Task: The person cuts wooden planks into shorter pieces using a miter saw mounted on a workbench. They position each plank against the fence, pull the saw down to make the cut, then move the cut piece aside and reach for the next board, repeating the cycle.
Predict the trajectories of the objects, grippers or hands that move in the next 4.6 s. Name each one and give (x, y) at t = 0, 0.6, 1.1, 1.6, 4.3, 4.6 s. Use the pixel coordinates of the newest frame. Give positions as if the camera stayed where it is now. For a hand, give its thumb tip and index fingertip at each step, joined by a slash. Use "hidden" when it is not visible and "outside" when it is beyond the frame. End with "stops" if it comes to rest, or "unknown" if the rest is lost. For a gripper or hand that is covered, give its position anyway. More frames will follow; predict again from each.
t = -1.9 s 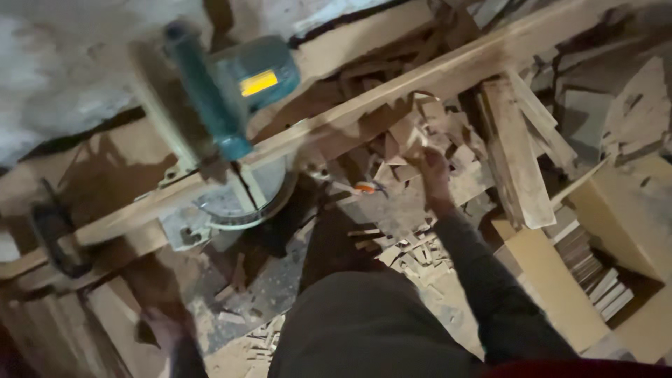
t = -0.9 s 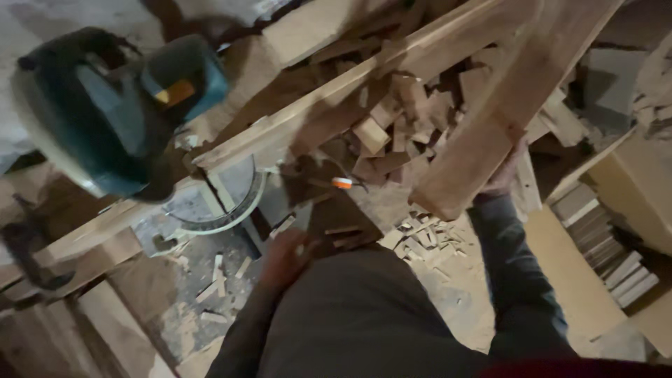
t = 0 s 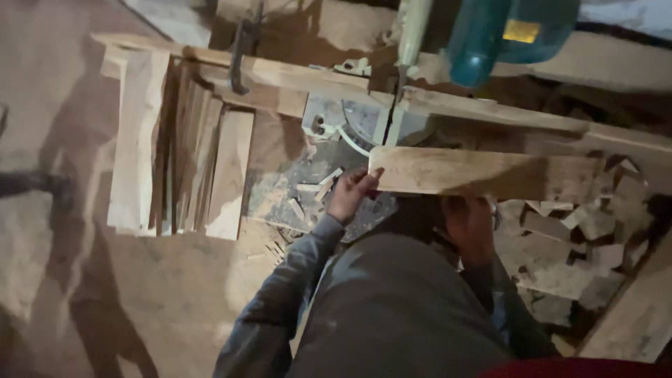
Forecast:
teal and cream miter saw head: (478, 31) (478, 31) (478, 31) (478, 31) (439, 92) (436, 92)
long wooden plank: (485, 174) (444, 161) (456, 149) (462, 143) (483, 154) (489, 155)
left hand: (374, 177)/(381, 176) (342, 178)/(338, 149) (360, 150)/(357, 150) (361, 144)/(362, 123) (426, 135)/(423, 108) (424, 139)/(423, 115)
right hand: (469, 187)/(463, 182) (437, 169)/(438, 167) (527, 164)/(560, 156) (508, 173)/(530, 153) (446, 143)/(448, 131) (453, 145)/(451, 136)

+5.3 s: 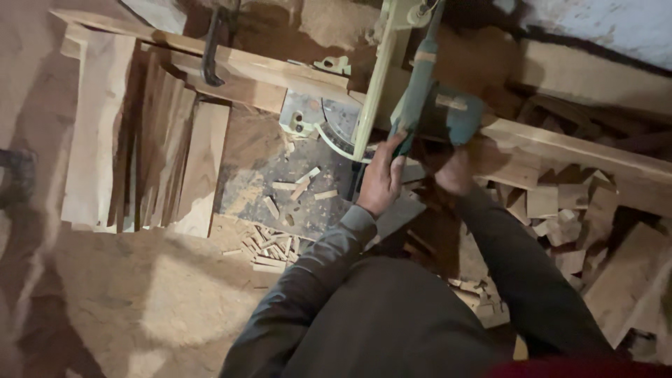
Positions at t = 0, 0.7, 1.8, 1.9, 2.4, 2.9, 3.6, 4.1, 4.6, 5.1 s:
teal and cream miter saw head: (415, 94) (434, 63) (447, 28) (447, 28) (447, 28) (447, 28) (447, 28) (447, 28) (413, 47) (382, 82)
long wooden plank: (472, 158) (469, 162) (463, 147) (463, 148) (457, 149) (358, 128) (274, 86) (266, 87) (286, 102) (260, 89)
thin wood end sliver: hidden hidden (350, 130) (350, 130) (340, 147) hidden hidden hidden hidden hidden
left hand: (400, 156)/(400, 135) (446, 70)/(442, 34) (353, 131)/(340, 127) (353, 127)/(339, 125) (376, 154)/(359, 135) (285, 118)/(282, 113) (227, 94)/(218, 93) (256, 112)/(236, 96) (313, 142)/(315, 107) (305, 120)/(314, 100)
right hand: (418, 148)/(419, 133) (430, 151)/(427, 139) (504, 181)/(523, 156) (503, 180)/(522, 156) (500, 182)/(520, 158) (426, 161)/(447, 140) (366, 141)/(372, 130) (432, 119)/(440, 109) outside/(445, 17) (404, 121)/(419, 104)

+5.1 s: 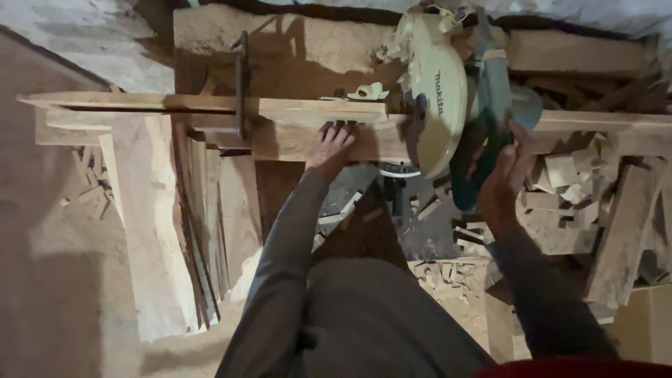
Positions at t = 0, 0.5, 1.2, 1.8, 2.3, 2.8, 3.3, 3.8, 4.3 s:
teal and cream miter saw head: (470, 110) (466, 117) (478, 106) (533, 59) stops
long wooden plank: (336, 140) (334, 142) (333, 141) (324, 218) (252, 191) (246, 201) (248, 224) stops
wooden plank with angled end: (622, 231) (622, 231) (622, 231) (622, 231) (622, 231) (622, 231) (619, 231) (639, 202) (503, 187)
small wooden offcut block: hidden hidden (417, 142) (417, 142) (435, 138) (539, 181) hidden hidden hidden
left hand: (347, 151)/(354, 130) (345, 153)/(351, 135) (349, 152)/(356, 127) (343, 212)/(332, 186) (274, 205)/(240, 204) (269, 197)/(262, 210) (372, 234)/(366, 248) (528, 259)/(545, 230) (426, 225)/(424, 211)
right hand: (511, 145)/(509, 124) (496, 160)/(499, 138) (529, 123)/(527, 101) (469, 145)/(478, 133) (419, 147)/(434, 136) (538, 194)/(550, 189) (586, 241)/(614, 239) (633, 228)/(597, 191) (524, 207)/(495, 197)

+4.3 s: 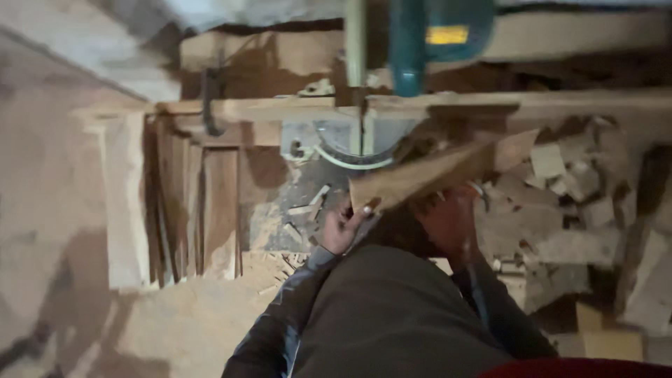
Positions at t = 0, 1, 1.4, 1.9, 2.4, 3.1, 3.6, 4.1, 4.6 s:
teal and cream miter saw head: (412, 40) (412, 40) (412, 40) (412, 40) (412, 40) (418, 27) (400, 82) (400, 89) (396, 90)
wooden plank with angled end: (441, 170) (449, 133) (452, 133) (452, 132) (450, 132) (451, 128) (463, 135) stops
left hand: (366, 209)/(369, 197) (356, 159)/(351, 147) (359, 155)/(357, 146) (357, 158)/(356, 145) (389, 79)/(364, 50) outside (402, 120)/(385, 95) (398, 143)/(383, 118) (396, 155)/(381, 132)
right hand: (472, 192)/(440, 182) (451, 151)/(445, 149) (463, 143)/(457, 140) (435, 161)/(440, 157) (422, 148)/(420, 131) (425, 151)/(419, 130) (424, 149)/(419, 129) (423, 153)/(418, 132) (422, 148)/(412, 131)

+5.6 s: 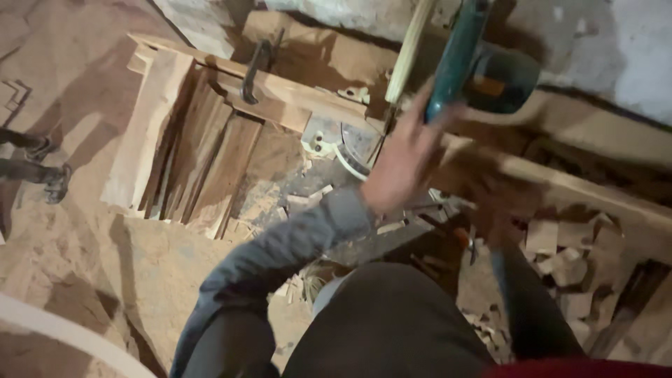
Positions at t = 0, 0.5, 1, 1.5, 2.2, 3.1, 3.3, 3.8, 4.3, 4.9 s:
teal and cream miter saw head: (457, 63) (458, 63) (458, 63) (458, 63) (458, 63) (458, 63) (458, 63) (456, 94) (386, 101) (400, 115)
wooden plank with angled end: (478, 184) (471, 178) (466, 179) (367, 152) (334, 130) (319, 121) (324, 121) (315, 126) stops
thin wood end sliver: hidden (369, 151) (364, 166) hidden hidden hidden hidden hidden hidden hidden
left hand: (431, 149)/(442, 113) (368, 154)/(366, 144) (393, 181)/(375, 156) (299, 141)/(297, 135) (284, 148)/(284, 140) (313, 141)/(317, 123) (309, 147)/(322, 121) (314, 148)/(323, 116) (312, 155)/(323, 121) (311, 156)/(320, 123)
right hand: (457, 203)/(466, 180) (504, 212)/(523, 192) (501, 207)/(519, 195) (421, 189)/(436, 175) (367, 163)/(382, 151) (395, 130)/(409, 121) (413, 104)/(427, 102) (542, 92)/(525, 95) (417, 149)/(432, 141) (414, 167)/(434, 160)

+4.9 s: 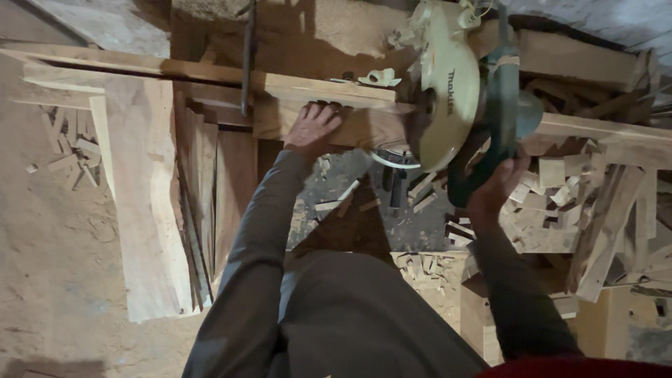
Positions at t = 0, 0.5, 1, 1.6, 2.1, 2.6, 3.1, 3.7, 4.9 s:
teal and cream miter saw head: (478, 105) (470, 108) (492, 105) (470, 106) (495, 95) (522, 46) stops
wooden plank with angled end: (336, 124) (338, 123) (341, 127) (341, 124) (342, 125) (374, 180) (266, 228) (252, 197) (384, 204)
small wooden offcut block: hidden hidden hidden hidden hidden (456, 135) (428, 132) (514, 192) hidden
left hand: (343, 155)/(342, 116) (335, 151)/(339, 121) (332, 145)/(338, 120) (337, 150)/(338, 119) (338, 149)/(342, 118) (372, 187)/(377, 166) (267, 217)/(254, 200) (255, 186)/(253, 193) (495, 238)/(488, 229)
right hand: (509, 161)/(511, 143) (498, 162)/(497, 149) (540, 137)/(534, 127) (493, 164)/(493, 148) (556, 121)/(561, 99) (491, 130)/(501, 118) (418, 142)/(427, 127) (500, 198)/(499, 198) (620, 255)/(594, 236)

